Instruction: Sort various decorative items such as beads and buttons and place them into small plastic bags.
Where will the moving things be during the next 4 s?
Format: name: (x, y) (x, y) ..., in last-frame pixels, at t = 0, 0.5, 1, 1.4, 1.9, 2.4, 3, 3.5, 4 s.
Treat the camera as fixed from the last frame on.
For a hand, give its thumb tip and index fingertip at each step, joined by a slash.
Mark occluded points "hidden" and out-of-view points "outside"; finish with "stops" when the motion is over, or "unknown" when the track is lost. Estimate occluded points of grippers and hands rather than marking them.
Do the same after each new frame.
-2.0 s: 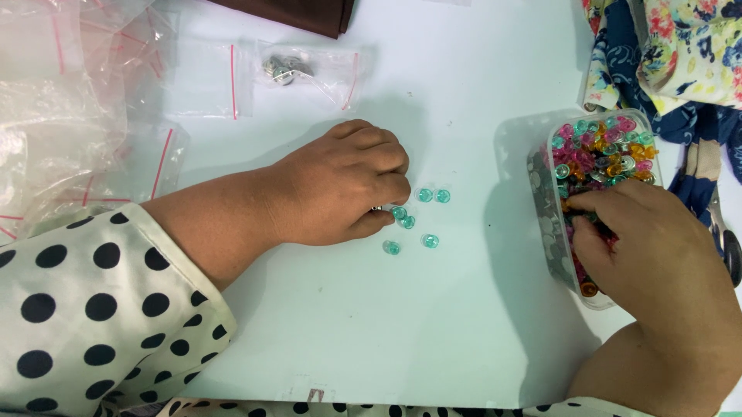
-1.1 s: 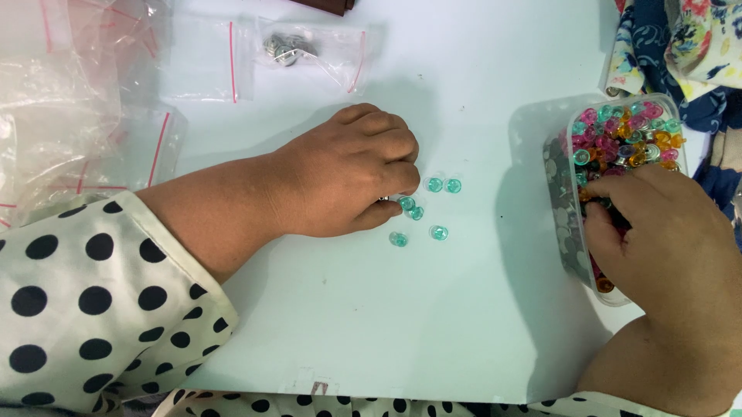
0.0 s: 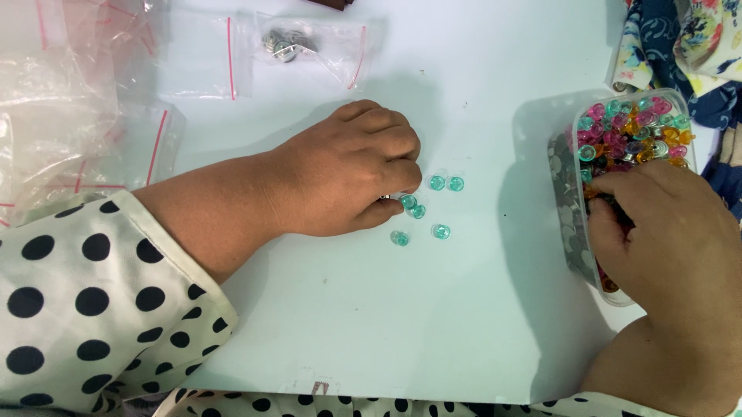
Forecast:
orange translucent button: (590, 192) (590, 192) (589, 191) (590, 192) (590, 193) (504, 203) stops

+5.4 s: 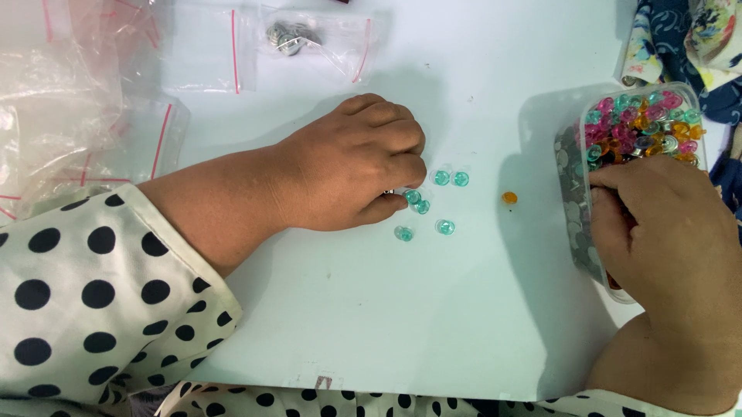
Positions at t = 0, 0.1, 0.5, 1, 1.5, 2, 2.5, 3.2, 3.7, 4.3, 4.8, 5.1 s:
right hand: (606, 191)/(592, 177) (613, 195)/(594, 180) (577, 223)/(574, 225) (472, 231)/(458, 208) (632, 192)/(638, 172) (621, 229)/(611, 207) (623, 232)/(608, 207) (625, 232)/(608, 209) (636, 223)/(616, 204) (453, 265)/(443, 265) (657, 170)/(658, 155) (600, 171)/(590, 140)

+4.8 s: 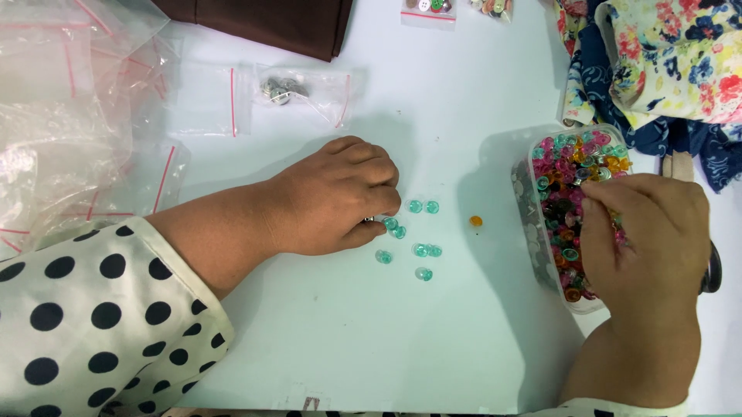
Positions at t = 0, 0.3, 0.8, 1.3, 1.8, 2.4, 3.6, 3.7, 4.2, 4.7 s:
teal translucent button: (543, 183) (541, 187) (497, 226) (457, 261) (457, 252) stops
right hand: (592, 195)/(591, 182) (550, 197)/(539, 171) (517, 229)/(522, 225) (455, 269)/(452, 249) (526, 213)/(527, 193) (523, 216)/(520, 194) (516, 222)/(519, 198) stops

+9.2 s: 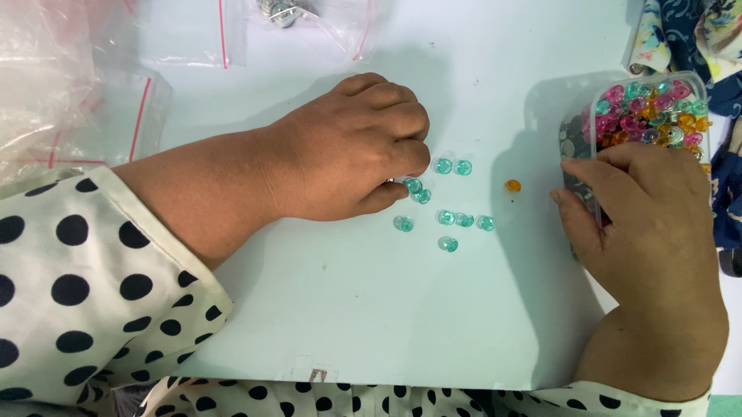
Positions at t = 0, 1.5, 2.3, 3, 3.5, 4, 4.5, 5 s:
right hand: (556, 186)/(566, 163) (584, 187)/(593, 159) (568, 191)/(579, 159) (561, 195)/(574, 164) stops

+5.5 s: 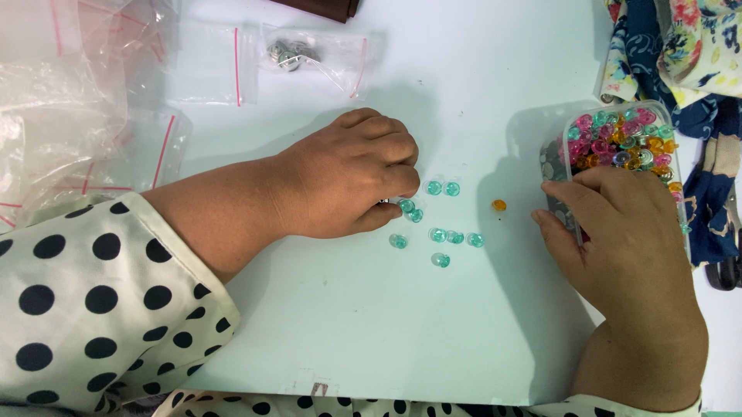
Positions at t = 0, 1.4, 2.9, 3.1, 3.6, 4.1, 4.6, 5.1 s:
right hand: (538, 212)/(550, 185) (534, 213)/(547, 187) (589, 203)/(577, 182) (590, 205)/(578, 182) (590, 201)/(577, 182) stops

